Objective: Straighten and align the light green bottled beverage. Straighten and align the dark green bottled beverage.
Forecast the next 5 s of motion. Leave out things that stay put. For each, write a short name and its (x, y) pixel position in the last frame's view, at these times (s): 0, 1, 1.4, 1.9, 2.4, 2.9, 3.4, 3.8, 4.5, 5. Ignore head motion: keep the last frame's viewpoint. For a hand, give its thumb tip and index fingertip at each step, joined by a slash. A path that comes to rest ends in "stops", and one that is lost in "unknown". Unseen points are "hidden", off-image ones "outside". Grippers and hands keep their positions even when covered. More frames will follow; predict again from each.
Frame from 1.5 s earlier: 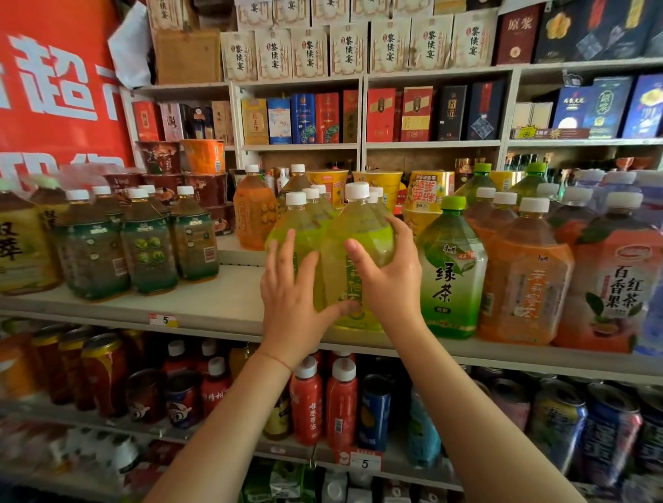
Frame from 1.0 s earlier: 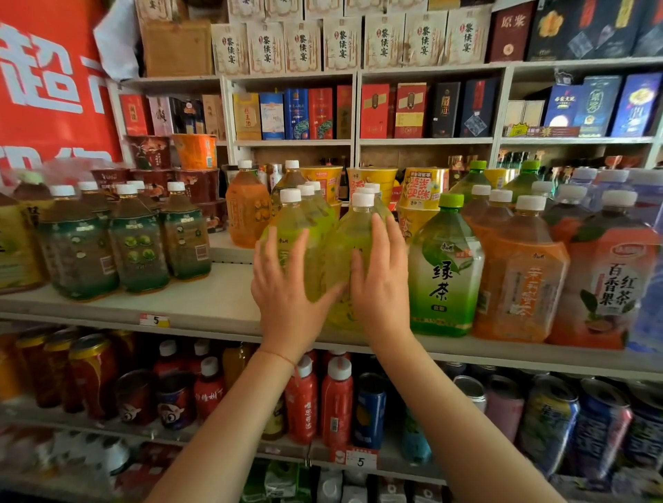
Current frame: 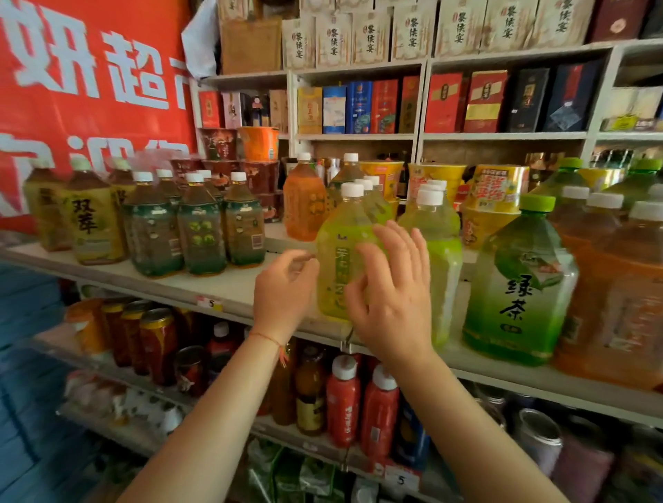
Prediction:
dark green jasmine tea bottle: (151, 226) (111, 221) (131, 227) (140, 229) (144, 228) (159, 233) stops
dark green jasmine tea bottle: (201, 226) (181, 227) (198, 237) (210, 238) (207, 239) (231, 244) (256, 245) stops
dark green jasmine tea bottle: (170, 195) (170, 195) (170, 195) (170, 195) (170, 195) (170, 195) (170, 195) (166, 214) (150, 223) (144, 233)
dark green jasmine tea bottle: (212, 192) (212, 192) (212, 192) (212, 192) (212, 192) (212, 192) (212, 192) (208, 208) hidden hidden
left hand: (315, 258)/(315, 253) (155, 229)/(122, 203) (174, 238)/(154, 210) (178, 234)/(169, 212) (177, 232)/(174, 215) (193, 236)/(197, 216) (157, 207)/(165, 212) (179, 217)/(152, 193) (163, 233)/(151, 198) (149, 229)/(160, 206)
right hand: (368, 269)/(363, 249) (180, 234)/(219, 221) (195, 245)/(233, 220) (190, 235)/(238, 218) (191, 211)/(233, 207) (226, 191)/(232, 210) (159, 195)/(166, 185) (161, 216)/(171, 195) (130, 199)/(150, 162) (143, 180)/(163, 173)

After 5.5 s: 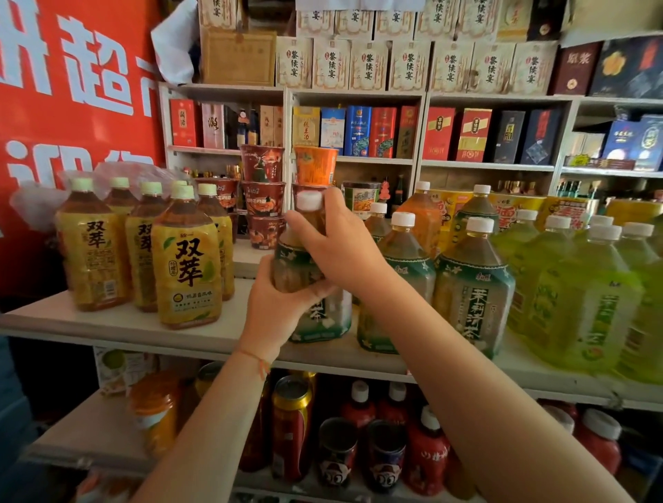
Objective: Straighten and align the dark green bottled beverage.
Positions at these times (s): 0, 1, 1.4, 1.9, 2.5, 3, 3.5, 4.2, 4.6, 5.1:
dark green jasmine tea bottle: (398, 287) (406, 284) (406, 277) (407, 272) (410, 271) (402, 268) (402, 268) (402, 268) (402, 268) hidden
dark green jasmine tea bottle: (311, 275) (503, 295) (486, 287) (478, 288) (479, 295) (485, 290) stops
dark green jasmine tea bottle: hidden (346, 253) (346, 253) (346, 253) (346, 253) (346, 253) (323, 252) (327, 282) (378, 287) (406, 290)
left hand: (336, 284)/(303, 253) (441, 332)/(368, 250) (427, 320)/(370, 244) (425, 313)/(371, 240) (426, 312)/(375, 237) (366, 264)/(358, 248) (336, 262)/(295, 232) (334, 262)/(320, 245) (382, 270)/(373, 246) (372, 239)/(383, 259)
right hand: (285, 211)/(310, 208) (494, 198)/(504, 241) (480, 200)/(490, 239) (470, 208)/(485, 244) (472, 224)/(490, 256) (427, 226)/(429, 219) (341, 292)/(345, 253) (318, 276)/(351, 246) (368, 274)/(400, 233) (375, 259)/(415, 238)

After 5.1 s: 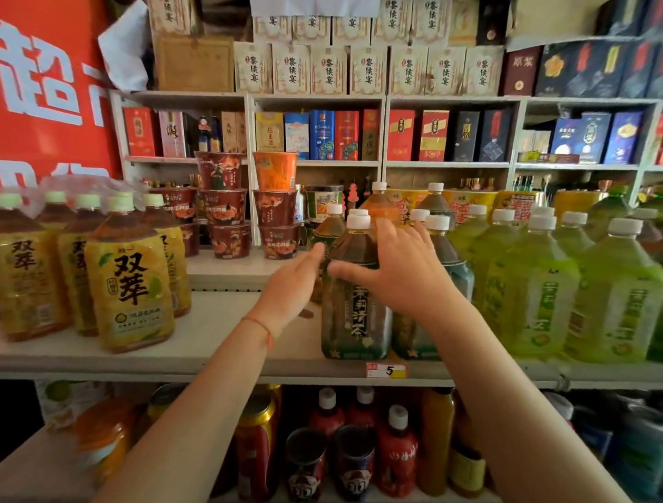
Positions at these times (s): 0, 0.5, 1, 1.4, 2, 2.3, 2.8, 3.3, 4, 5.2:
dark green jasmine tea bottle: (437, 285) (437, 285) (437, 285) (437, 285) (437, 285) (437, 285) (437, 285) (437, 285) (437, 285) (403, 290)
dark green jasmine tea bottle: (357, 290) (357, 291) (357, 291) (357, 291) (358, 290) (387, 298) hidden hidden (360, 218) (307, 235)
dark green jasmine tea bottle: (328, 247) (327, 248) (326, 256) (318, 256) (260, 239) (321, 266) (392, 274) (354, 268) (350, 289) (331, 292)
left hand: (324, 241)/(339, 261) (345, 228)/(333, 223) (342, 238)/(322, 228) (341, 236)/(314, 229) (270, 189)/(248, 180) (366, 205)/(333, 193) (330, 234)/(350, 209) (332, 317)/(341, 293) (371, 323)/(346, 270) (323, 242)/(322, 235)
right hand: (324, 261)/(367, 238) (341, 220)/(346, 223) (342, 222)/(348, 223) (343, 221)/(347, 222) (345, 217)/(349, 216) (321, 286)/(331, 221) (382, 255)/(408, 218) (334, 267)/(379, 217) (343, 277)/(368, 233) (423, 250)/(395, 266)

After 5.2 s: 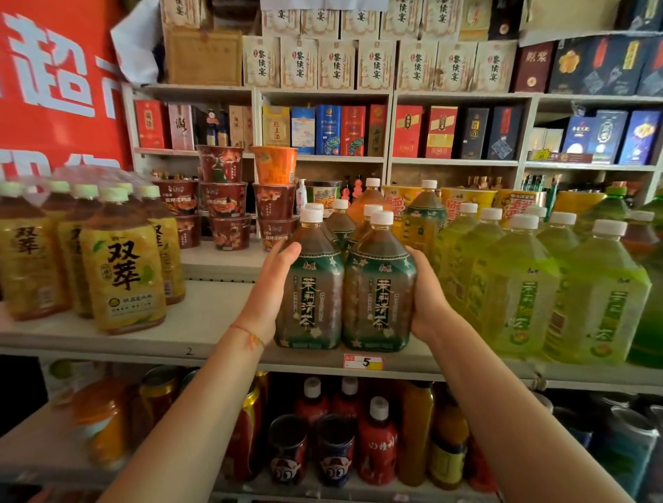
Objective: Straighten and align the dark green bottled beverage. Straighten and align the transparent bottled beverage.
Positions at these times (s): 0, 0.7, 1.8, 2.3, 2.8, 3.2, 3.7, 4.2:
dark green jasmine tea bottle: (379, 285) (346, 285) stops
dark green jasmine tea bottle: (310, 285) (277, 283) (273, 279) stops
dark green jasmine tea bottle: (425, 221) (425, 221) (423, 228) (416, 236) (410, 272) (410, 278) (438, 284) (455, 249)
left hand: (299, 237)/(305, 230) (267, 236)/(271, 236) (383, 187)/(370, 216) (378, 192)/(367, 220) (378, 193)/(366, 219) (418, 256)/(412, 251) (462, 293)/(394, 258) (460, 234)/(419, 222)
right hand: (404, 248)/(375, 263) (371, 255)/(348, 265) (404, 214)/(413, 194) (391, 213)/(404, 201) (401, 213)/(393, 214) (392, 230)/(390, 241) (417, 226)/(418, 244) (442, 146)/(411, 190)

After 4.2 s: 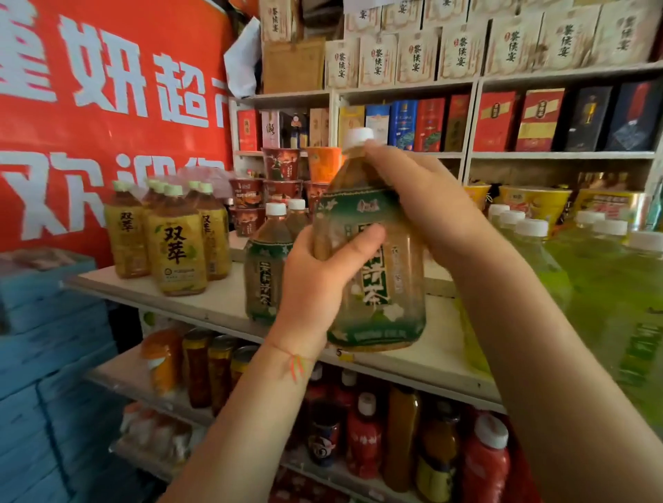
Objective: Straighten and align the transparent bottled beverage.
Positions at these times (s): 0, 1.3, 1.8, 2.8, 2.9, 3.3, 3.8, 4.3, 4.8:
dark green jasmine tea bottle: (370, 247) (278, 231) (294, 232) (307, 212) stops
orange tea bottle: hidden hidden hidden (393, 223) (393, 224) (405, 246) (407, 280) (425, 288) (434, 297)
left hand: (382, 233)/(363, 220) (281, 229)/(279, 214) (285, 222)/(295, 223) (362, 209)/(348, 229) (360, 208)/(347, 227) (357, 207)/(349, 228) (406, 235)/(380, 203) (412, 254)/(415, 247) (422, 259)/(426, 266)
right hand: (367, 146)/(347, 189) (277, 197)/(282, 185) (298, 196)/(306, 195) (378, 223)/(414, 214) (375, 222)/(414, 213) (385, 241)/(424, 220) (402, 261)/(407, 263) (402, 218)/(430, 217) (419, 214)/(433, 226)

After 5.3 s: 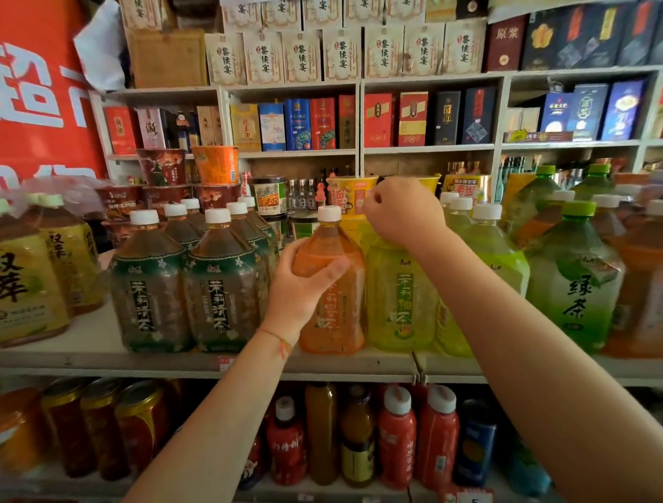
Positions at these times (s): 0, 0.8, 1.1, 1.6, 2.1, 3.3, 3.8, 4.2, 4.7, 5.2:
dark green jasmine tea bottle: hidden hidden hidden hidden hidden hidden (227, 225) (227, 225) (227, 225) (241, 221)
dark green jasmine tea bottle: (224, 285) (224, 285) (224, 285) (224, 285) (224, 285) (237, 285) (263, 283) (265, 286) (270, 289) (270, 289)
dark green jasmine tea bottle: (182, 230) (182, 230) (182, 230) (182, 230) (182, 230) (189, 215) (202, 213) (207, 211) (240, 233) (227, 230)
dark green jasmine tea bottle: (152, 285) (152, 285) (152, 285) (152, 285) (152, 285) (166, 284) (190, 284) (200, 286) (203, 292) (203, 292)
orange tea bottle: (329, 284) (329, 283) (329, 283) (331, 284) (329, 286) (341, 277) stops
left hand: (353, 262)/(322, 241) (368, 318)/(305, 236) (366, 317)/(306, 239) (359, 311)/(310, 243) (349, 274)/(324, 244) (127, 238)/(172, 251) (150, 240)/(186, 259) (151, 240)/(183, 254) (188, 225)/(189, 222) (182, 227)/(195, 235)
right hand: (375, 193)/(387, 214) (361, 192)/(389, 218) (298, 196)/(328, 222) (315, 200)/(333, 220) (313, 201)/(330, 220) (204, 205)/(249, 217) (223, 225)/(250, 225) (214, 197)/(246, 195) (229, 178)/(252, 185) (242, 176)/(270, 191)

